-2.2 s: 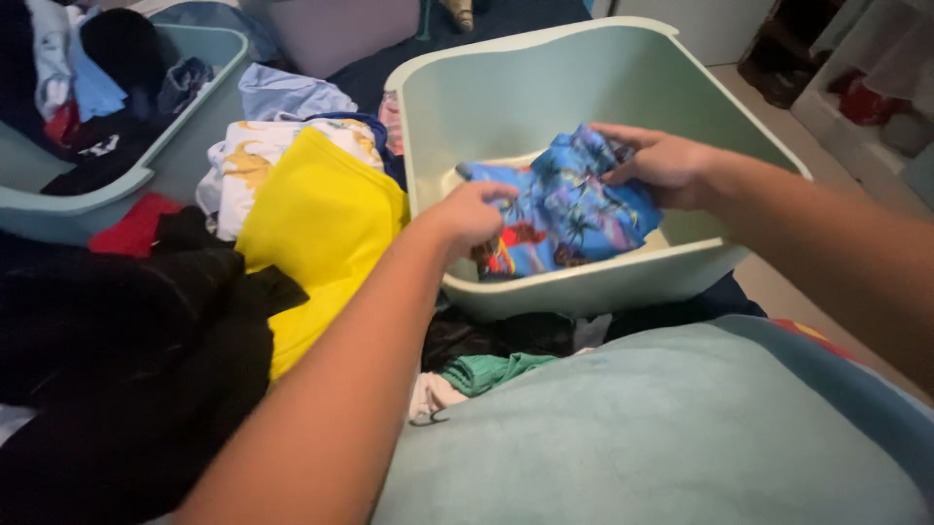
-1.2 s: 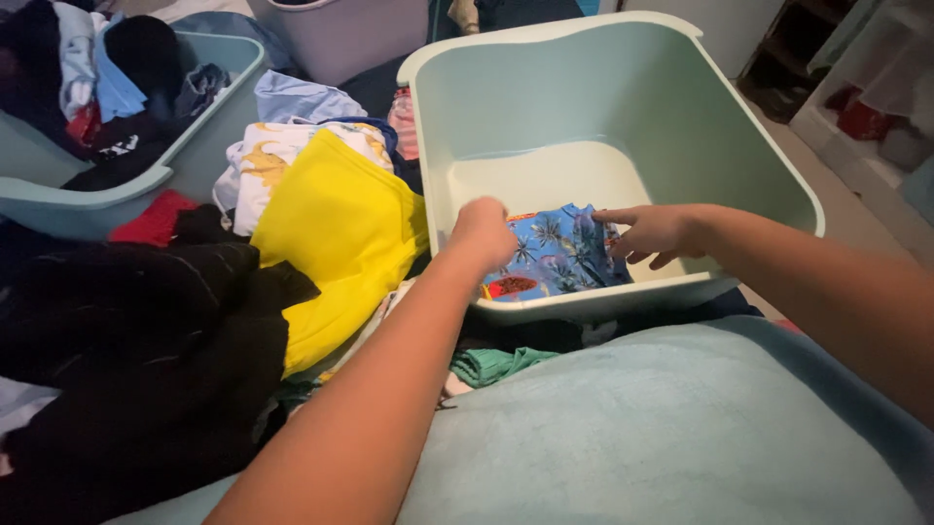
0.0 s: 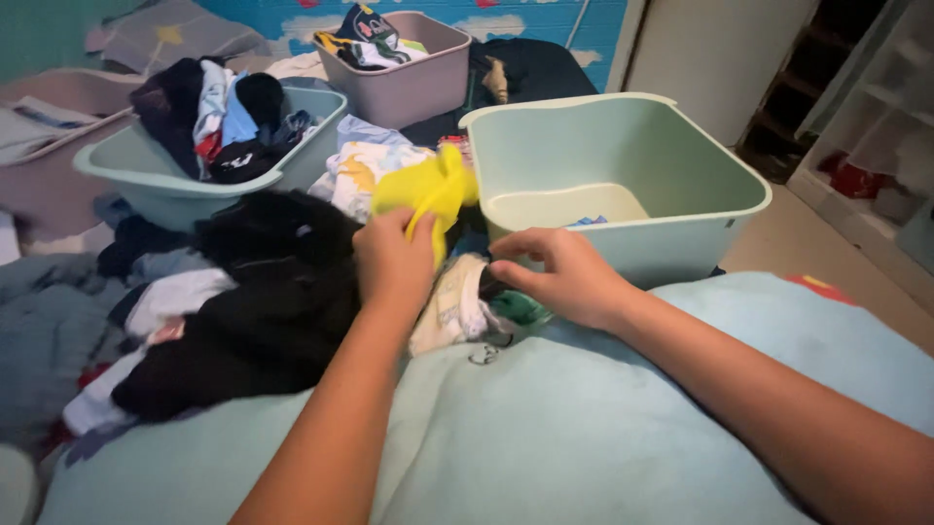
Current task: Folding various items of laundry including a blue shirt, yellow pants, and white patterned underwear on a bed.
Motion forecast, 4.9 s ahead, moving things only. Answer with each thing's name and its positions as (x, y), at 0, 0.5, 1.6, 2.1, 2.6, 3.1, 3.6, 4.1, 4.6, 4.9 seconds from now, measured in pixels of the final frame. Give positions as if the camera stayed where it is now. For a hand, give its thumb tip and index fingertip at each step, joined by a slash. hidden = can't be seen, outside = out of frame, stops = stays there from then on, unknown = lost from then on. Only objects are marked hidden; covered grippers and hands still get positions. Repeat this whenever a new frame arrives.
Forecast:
yellow shorts: (426, 195) (424, 197) (614, 226) (644, 271) (551, 242) (540, 253) (461, 281) (537, 235) (544, 202) (548, 238)
left hand: (430, 215)/(416, 222) (467, 212)/(494, 196) (747, 353)/(716, 255) (490, 235)/(430, 197) (403, 238)/(385, 224) (465, 253)/(423, 192) (542, 268)/(569, 198) (576, 334)/(584, 262) (423, 258)/(425, 240) (440, 305)/(424, 275)
right hand: (497, 271)/(494, 252) (504, 262)/(495, 242) (666, 248)/(619, 233) (685, 244)/(629, 222) (647, 198)/(568, 189) (649, 197)/(569, 190) (603, 226)/(557, 202) (650, 199)/(597, 196) (701, 188)/(620, 173) (672, 210)/(599, 205)

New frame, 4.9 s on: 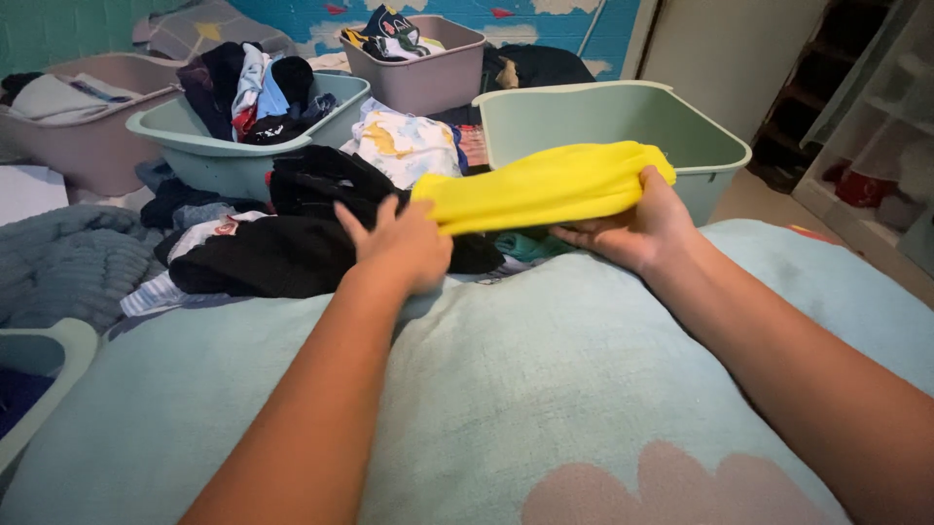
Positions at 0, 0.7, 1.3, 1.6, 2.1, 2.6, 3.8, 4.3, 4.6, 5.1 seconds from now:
yellow shorts: (540, 190) (552, 193) (548, 196) (546, 210) (544, 204) (546, 204) (535, 217) (534, 215) (505, 235) (512, 237)
left hand: (445, 242)/(432, 222) (530, 266)/(533, 213) (439, 207)/(444, 219) (455, 220)/(441, 207) (442, 225)/(435, 203) (423, 203)/(442, 211) (437, 207)/(448, 221) (440, 197)/(454, 211) (448, 204)/(440, 223) (453, 205)/(459, 221)
right hand: (645, 158)/(584, 159) (639, 150)/(604, 142) (602, 181)/(593, 148) (594, 169)/(595, 157) (612, 191)/(607, 160) (642, 168)/(619, 168) (607, 193)/(606, 161) (603, 172)/(591, 146) (551, 233)/(529, 206) (551, 199)/(523, 197)

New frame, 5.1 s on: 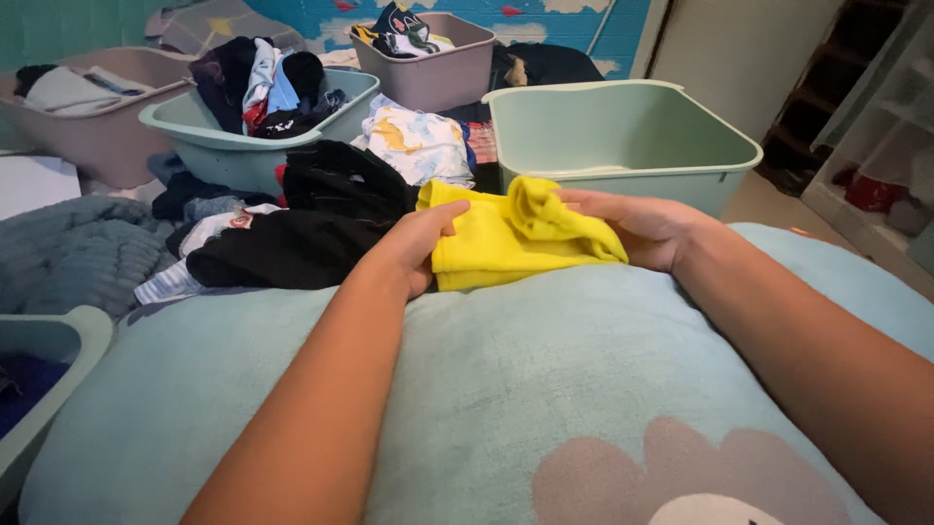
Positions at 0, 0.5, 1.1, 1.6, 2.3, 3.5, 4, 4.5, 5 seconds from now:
yellow shorts: (522, 236) (530, 232) (485, 227) (556, 198) (552, 148) (584, 86) (570, 158) (573, 175) (572, 174)
left hand: (465, 203)/(469, 220) (461, 226)/(470, 203) (544, 257)/(552, 199) (546, 169)/(533, 143) (477, 110)/(482, 128) (541, 99)/(547, 95) (539, 186)/(538, 176) (531, 214)/(526, 201) (545, 146)/(542, 142)
right hand: (564, 199)/(534, 197) (590, 207)/(564, 185) (590, 188)/(545, 181) (563, 222)/(550, 205) (597, 130)/(586, 137) (633, 88)/(622, 95) (599, 169)/(605, 163) (607, 198)/(607, 159) (599, 187)/(601, 173)

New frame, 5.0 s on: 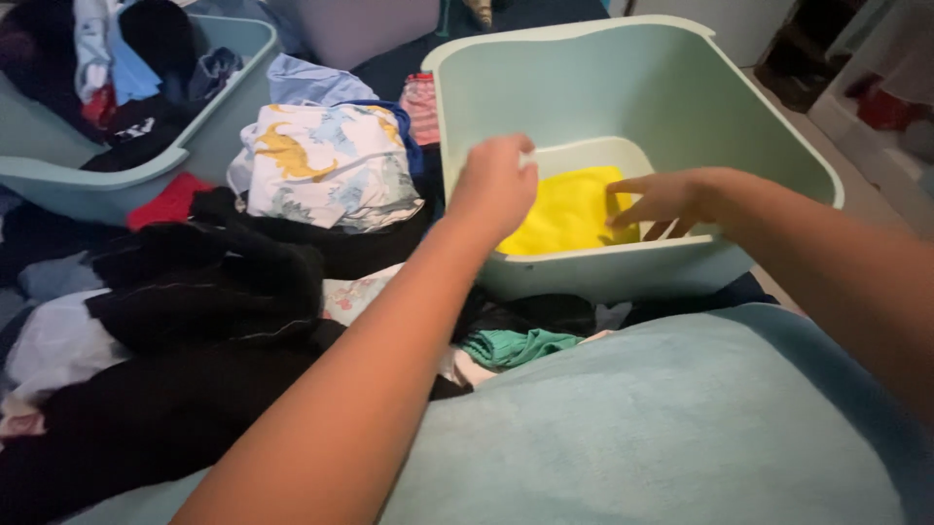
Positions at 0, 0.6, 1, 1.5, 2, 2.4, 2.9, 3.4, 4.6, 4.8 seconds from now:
yellow shorts: (569, 213) (604, 218) stops
white dinosaur-print garment: (327, 165) (327, 165) (358, 190) (459, 263) (496, 286) (523, 320) (510, 372) (457, 306) (437, 350) (433, 347)
left hand: (526, 175)/(521, 164) (283, 214)/(280, 210) (400, 263)/(401, 253) (495, 476)/(502, 455) (287, 387)/(301, 340) (392, 370)/(414, 321) (376, 434)/(436, 393) (115, 364)/(225, 317) (285, 395)/(250, 317) (286, 373)/(256, 309)
right hand: (609, 228)/(609, 191) (547, 188)/(555, 171) (448, 258)/(446, 227) (534, 257)/(481, 255) (644, 327)/(503, 309) (650, 391)/(501, 368) (625, 492)/(476, 438) (748, 317)/(639, 283) (554, 314)/(533, 309) (455, 266)/(446, 289)

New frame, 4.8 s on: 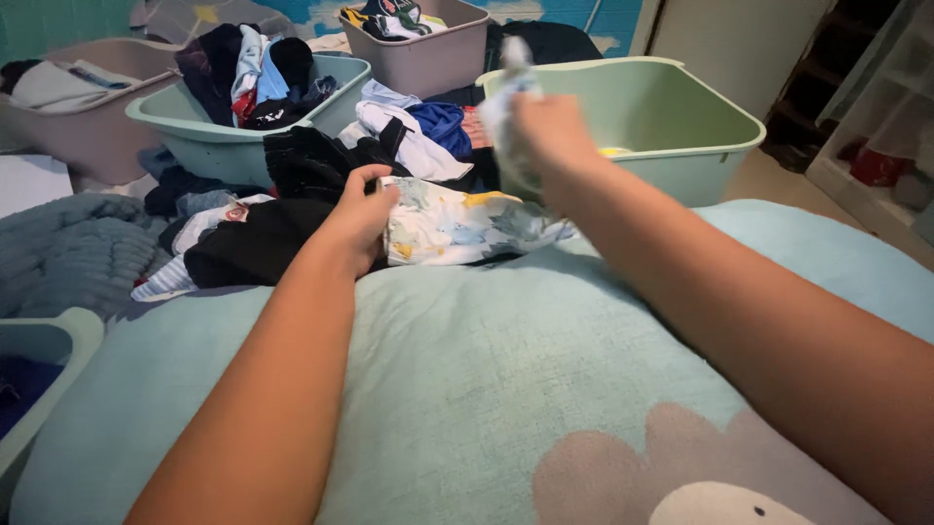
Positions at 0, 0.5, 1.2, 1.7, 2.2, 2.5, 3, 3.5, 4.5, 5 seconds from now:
white dinosaur-print garment: (485, 216) (464, 221) (464, 218) (469, 220) (463, 222) (449, 225) (434, 218) (437, 221) (461, 221) (500, 204)
left hand: (403, 199)/(385, 168) (408, 194)/(386, 185) (395, 195)/(379, 186) (387, 200)/(361, 187) (402, 219)/(368, 179) (404, 222)/(356, 189) (393, 198)/(380, 186) (397, 193)/(390, 179) (449, 197)/(468, 193) (448, 185)/(467, 192)
right hand: (513, 99)/(506, 122) (542, 165)/(550, 153) (490, 224)/(490, 233) (584, 139)/(573, 168) (531, 201)/(529, 203) (495, 233)/(504, 192) (470, 255)/(467, 193) (466, 260)/(459, 191) (477, 255)/(443, 165) (543, 174)/(530, 141)

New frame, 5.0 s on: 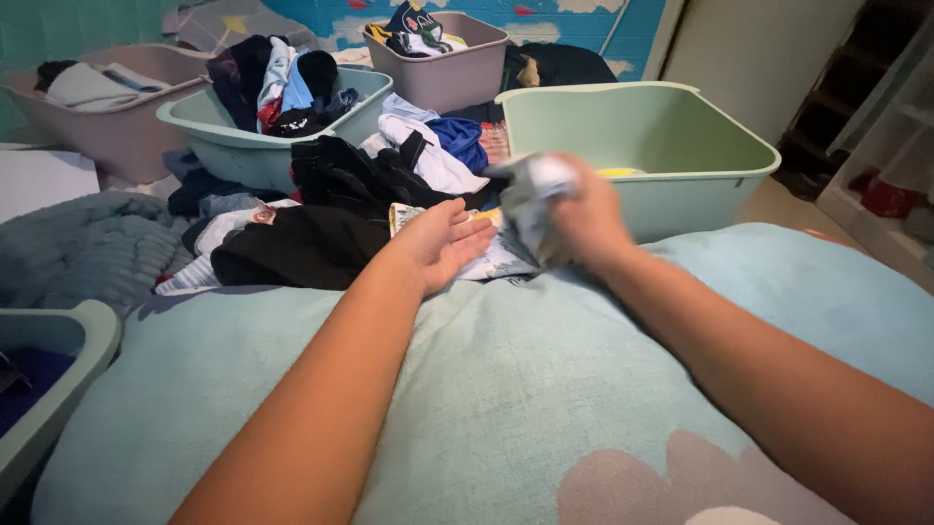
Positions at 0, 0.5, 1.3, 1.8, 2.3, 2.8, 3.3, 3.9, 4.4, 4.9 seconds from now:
white dinosaur-print garment: (514, 222) (499, 237) (501, 242) (504, 241) (505, 243) (508, 239) (508, 236) (506, 236) (505, 228) (502, 237)
left hand: (463, 200)/(482, 207) (455, 200)/(458, 216) (452, 202)/(460, 217) (453, 204)/(457, 220) (453, 202)/(458, 217) (457, 199)/(463, 214) (464, 201)/(471, 217) (469, 195)/(475, 213) (459, 193)/(465, 207) (462, 198)/(474, 215)
right hand: (559, 194)/(547, 161) (541, 239)/(517, 200) (536, 250)/(508, 220) (557, 242)/(523, 214) (555, 241)/(524, 214) (553, 236)/(525, 209) (555, 239)/(526, 210) (551, 237)/(525, 211) (551, 230)/(531, 204) (546, 229)/(526, 208)

